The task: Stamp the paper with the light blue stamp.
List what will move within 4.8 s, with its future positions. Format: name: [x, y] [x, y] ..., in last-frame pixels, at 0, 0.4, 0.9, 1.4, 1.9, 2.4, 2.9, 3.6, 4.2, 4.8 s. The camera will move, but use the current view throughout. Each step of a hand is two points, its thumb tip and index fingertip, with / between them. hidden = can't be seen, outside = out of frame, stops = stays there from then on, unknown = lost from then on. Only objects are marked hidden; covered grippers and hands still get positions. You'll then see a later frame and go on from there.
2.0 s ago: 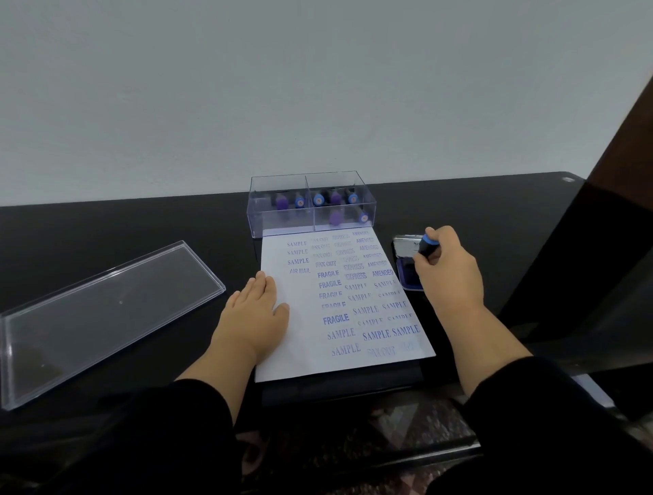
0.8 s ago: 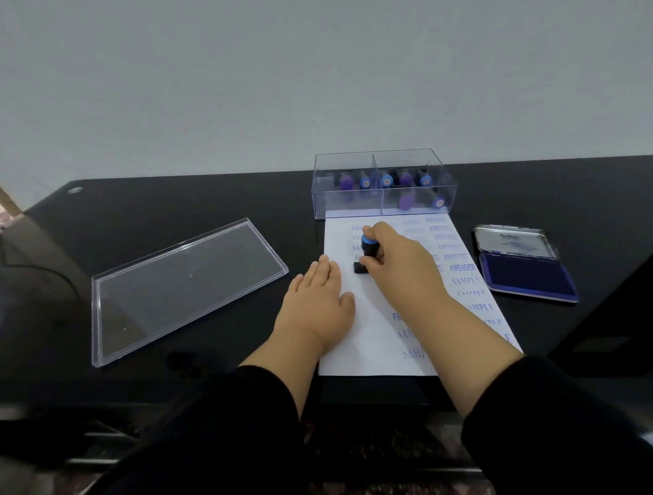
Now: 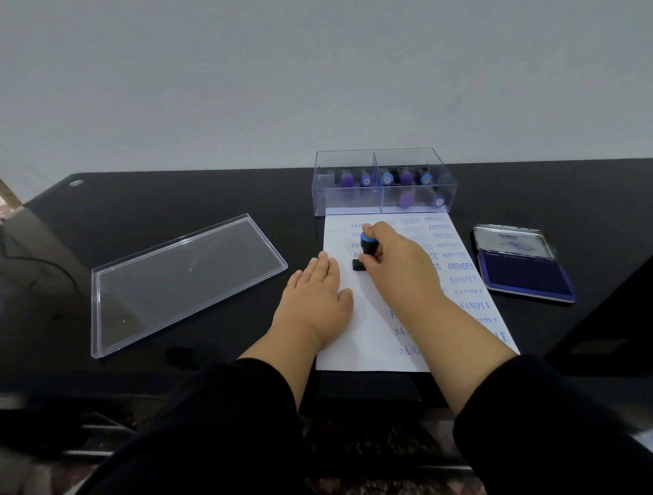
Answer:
light blue capped stamp: [368, 248] [396, 230] [430, 225] [429, 232] [446, 229] [522, 236] [526, 247] [519, 244] [417, 237] [373, 257]
right hand: [366, 249]/[362, 229] [384, 231]/[392, 208] [418, 226]/[434, 202] [417, 234]/[431, 209] [437, 229]/[449, 207] [515, 241]/[522, 216] [521, 255]/[528, 232] [517, 250]/[524, 228] [412, 238]/[414, 215] [370, 258]/[368, 236]

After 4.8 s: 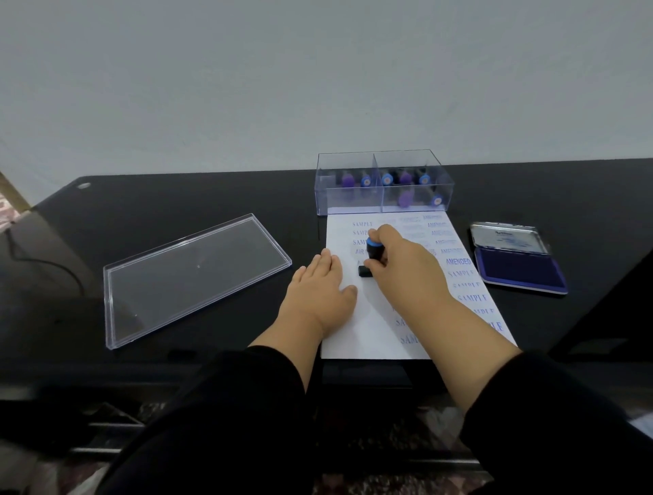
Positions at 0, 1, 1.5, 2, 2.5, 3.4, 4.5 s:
light blue capped stamp: [374, 253] [423, 233] [441, 234] [440, 234] [474, 231] [525, 244] [445, 239]
right hand: [371, 254]/[369, 233] [413, 237]/[419, 215] [431, 237]/[439, 212] [428, 238]/[438, 215] [463, 234]/[472, 214] [521, 253]/[526, 230] [437, 244]/[441, 222]

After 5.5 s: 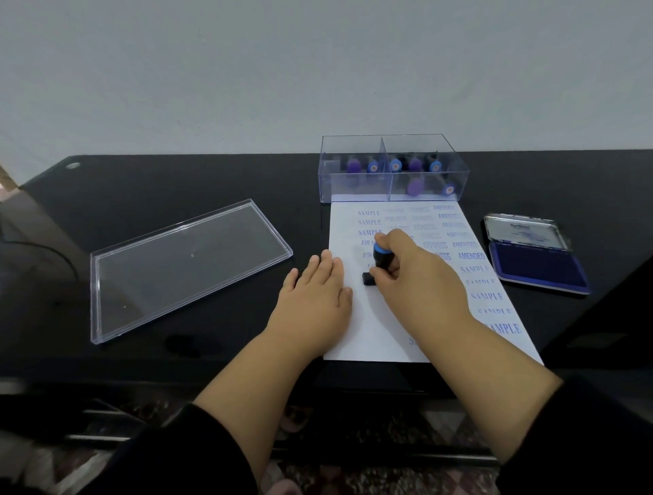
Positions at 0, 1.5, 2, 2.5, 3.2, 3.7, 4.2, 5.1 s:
light blue capped stamp: [383, 260] [453, 242] [458, 241] [490, 229] [549, 239] [549, 241] [551, 237] [404, 254]
right hand: [377, 260]/[373, 236] [440, 248]/[449, 220] [444, 246]/[455, 219] [478, 235]/[489, 211] [545, 247]/[552, 223] [546, 251]/[550, 225] [549, 243]/[555, 216] [399, 256]/[396, 229]

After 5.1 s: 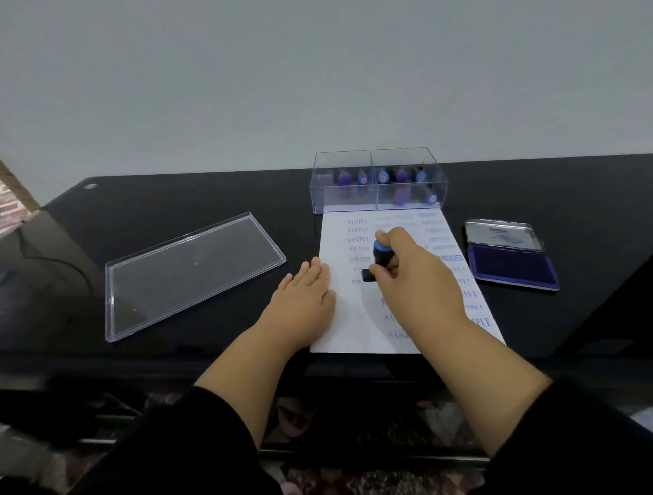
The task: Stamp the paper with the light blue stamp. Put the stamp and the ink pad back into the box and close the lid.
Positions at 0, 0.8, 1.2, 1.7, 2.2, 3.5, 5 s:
light blue capped stamp: [382, 257] [364, 275] [363, 276] [364, 276] [364, 275] [421, 238] [328, 164]
left hand: [326, 285]/[323, 257] [325, 286]/[323, 257] [324, 285]/[323, 257] [324, 285]/[323, 258] [324, 285]/[322, 258] [324, 287]/[324, 259] [311, 185]/[313, 178]
right hand: [377, 259]/[374, 235] [359, 276]/[356, 255] [359, 278]/[355, 260] [360, 280]/[356, 260] [358, 278]/[354, 257] [405, 240]/[417, 210] [321, 159]/[326, 159]

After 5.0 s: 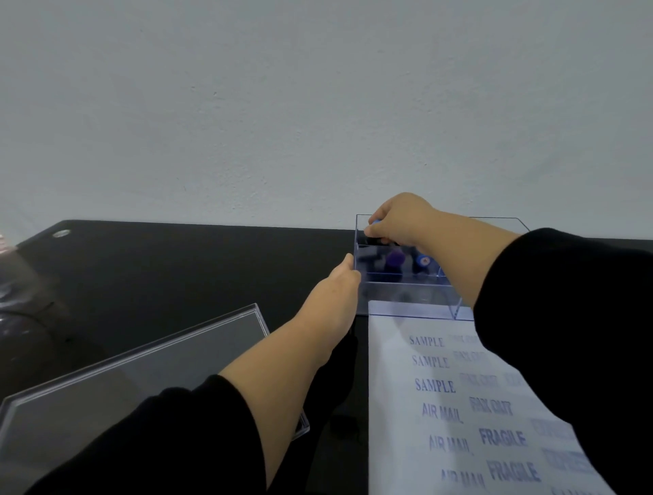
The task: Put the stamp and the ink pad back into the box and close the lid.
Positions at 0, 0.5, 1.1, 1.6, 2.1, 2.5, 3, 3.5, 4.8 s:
light blue capped stamp: [374, 234] [374, 249] [371, 261] stops
clear plastic stamp box: [439, 274] [435, 273] [445, 270] [453, 272] [453, 272] [453, 272] [453, 272] [453, 272] [459, 269]
left hand: [353, 271]/[354, 254] [355, 268]/[355, 249] [352, 278]/[352, 273] [506, 357]/[444, 283] outside outside/[643, 382] outside/[634, 384] outside/[647, 354] [413, 283]/[376, 238]
right hand: [367, 227]/[371, 225] [366, 244]/[369, 235] [389, 228]/[382, 227] [547, 304]/[540, 305] outside outside outside outside [599, 300]/[589, 295]

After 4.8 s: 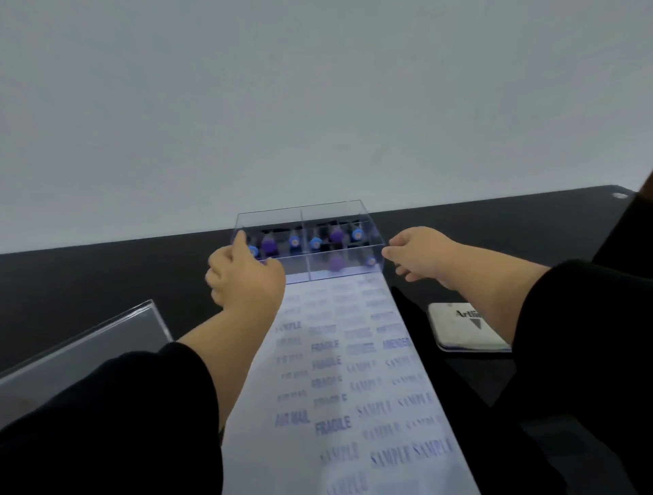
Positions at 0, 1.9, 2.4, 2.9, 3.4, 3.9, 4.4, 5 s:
Artline ink pad: [464, 328] [464, 328] [464, 328] [464, 328] [478, 333] [474, 331] [490, 286] [317, 322]
clear plastic stamp box: [306, 243] [313, 286] [312, 331] [310, 339] [315, 336] stops
stamped paper sheet: [342, 378] [356, 373] [352, 396] stops
right hand: [384, 247]/[387, 246] [410, 289]/[406, 301] [420, 342]/[417, 347] [424, 337]/[423, 342] [505, 331]/[449, 281] [508, 349]/[446, 295] [528, 306]/[456, 244] [365, 331]/[296, 273]

